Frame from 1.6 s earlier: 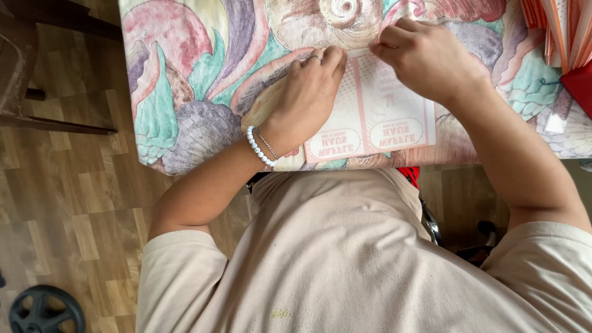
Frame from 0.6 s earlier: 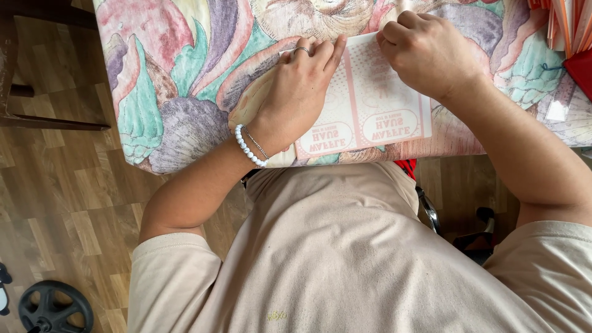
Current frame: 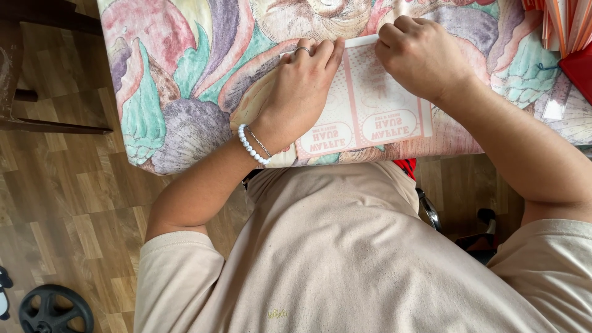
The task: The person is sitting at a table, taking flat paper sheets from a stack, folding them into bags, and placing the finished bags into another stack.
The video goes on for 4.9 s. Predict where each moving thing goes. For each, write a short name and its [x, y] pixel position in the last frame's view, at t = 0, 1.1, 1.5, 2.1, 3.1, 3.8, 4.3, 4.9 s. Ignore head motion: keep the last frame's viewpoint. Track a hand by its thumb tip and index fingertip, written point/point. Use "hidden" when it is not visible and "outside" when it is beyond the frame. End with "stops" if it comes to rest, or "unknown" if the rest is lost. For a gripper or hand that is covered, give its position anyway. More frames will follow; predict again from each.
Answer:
orange and white Waffle Haus paper sheet: [352, 94] [355, 95] [354, 93] [356, 93] [356, 94] [389, 84] [350, 63] [349, 134]
left hand: [317, 74]/[339, 40] [343, 65]/[355, 40] [344, 68]/[372, 27] [350, 62]/[363, 41] [353, 40]/[369, 42] [370, 37]/[365, 33] [277, 86]/[281, 46] [274, 114]/[271, 142]
right hand: [402, 40]/[402, 58] [403, 28]/[408, 37] [392, 28]/[411, 40] [391, 29]/[409, 42] [483, 34]/outside [528, 139]/[537, 9] [363, 65]/[380, 67] [406, 92]/outside

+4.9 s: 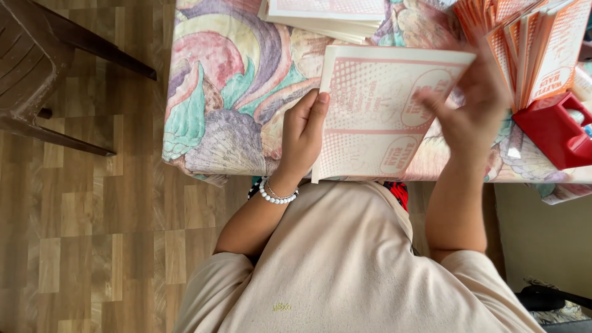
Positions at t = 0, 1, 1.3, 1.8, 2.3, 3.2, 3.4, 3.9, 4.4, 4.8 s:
orange and white Waffle Haus paper sheet: [377, 116] [370, 59] [367, 62] [363, 66] [374, 84] [343, 120] stops
left hand: [324, 97]/[315, 123] [302, 58]/[315, 69] [306, 59]/[310, 78] [308, 66]/[317, 72] [315, 75]/[317, 94] [294, 76]/[294, 65] [297, 68]/[299, 56] [305, 70]/[306, 46] [297, 71]/[317, 41] [306, 75]/[308, 35]

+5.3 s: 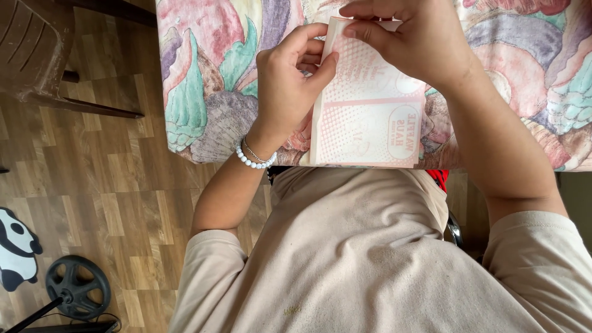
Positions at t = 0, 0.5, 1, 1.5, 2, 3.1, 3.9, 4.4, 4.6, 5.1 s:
orange and white Waffle Haus paper sheet: [370, 98] [368, 100] [370, 103] [403, 83] [429, 83] [395, 96] [394, 91] stops
left hand: [334, 52]/[330, 34] [329, 43]/[337, 41] [336, 36]/[337, 34] [343, 78]/[338, 47] [384, 67]/[387, 9] [337, 44]/[330, 24] [329, 20]/[333, 11] [334, 18]/[351, 9] [342, 16]/[353, 12] [334, 19]/[347, 12]
right hand: [350, 24]/[346, 12] [353, 35]/[353, 13] [361, 29]/[358, 15] outside outside [354, 18]/[357, 15] [348, 24]/[346, 20] [396, 7]/[385, 7] [410, 10]/[396, 8] [405, 13]/[398, 7]

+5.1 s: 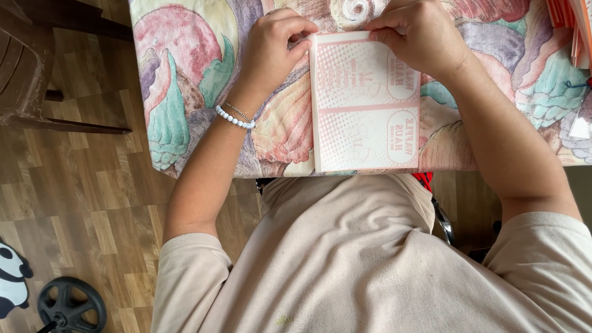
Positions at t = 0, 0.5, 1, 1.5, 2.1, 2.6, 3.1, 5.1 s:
left hand: [305, 40]/[317, 33] [306, 39]/[329, 25] [320, 41]/[327, 41] [326, 42]/[334, 40] [330, 42]/[328, 43] [332, 42]/[318, 52] [332, 74]/[342, 55] [350, 68]/[376, 28]
right hand: [373, 31]/[366, 26] [387, 34]/[373, 40] [372, 38]/[384, 48] [370, 39]/[394, 49] [373, 38]/[387, 47] [368, 53]/[355, 39] [367, 48]/[362, 47] unknown

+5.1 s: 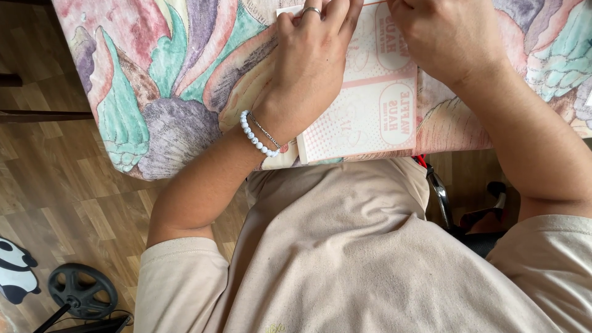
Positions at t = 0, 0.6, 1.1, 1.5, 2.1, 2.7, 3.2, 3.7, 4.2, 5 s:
orange and white Waffle Haus paper sheet: [356, 83] [357, 80] [352, 83] [362, 95] [406, 77] [407, 77] [368, 163] [383, 143] [389, 176] [368, 214]
left hand: [328, 41]/outside [324, 40]/outside [337, 15]/outside [374, 40]/[364, 1] [298, 97]/[308, 76] [304, 93]/[306, 81] [299, 106]/[307, 123] [316, 167]/[302, 104] [338, 180]/[321, 168] [319, 200]/[308, 198]

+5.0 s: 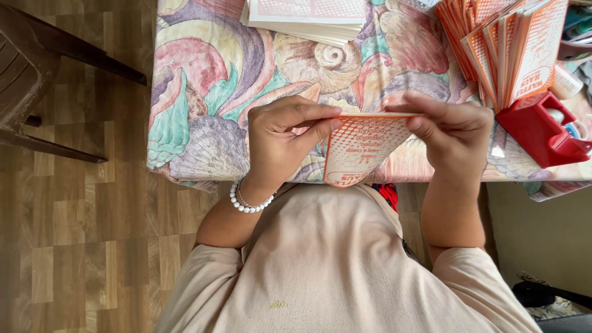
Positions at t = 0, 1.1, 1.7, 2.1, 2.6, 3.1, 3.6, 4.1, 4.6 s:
orange and white Waffle Haus paper sheet: [365, 143] [353, 92] [362, 103] [360, 103] [361, 103] [360, 104] stops
left hand: [339, 118]/[336, 107] [312, 101]/[308, 93] [322, 127]/[329, 95] [322, 130]/[329, 95] stops
right hand: [408, 121]/[412, 89] [325, 111]/[326, 107] [337, 131]/[338, 125] [348, 128]/[337, 127] [346, 132]/[339, 126] [342, 113]/[336, 92] [370, 84]/[375, 87] [354, 121]/[354, 113] [340, 102]/[342, 84]

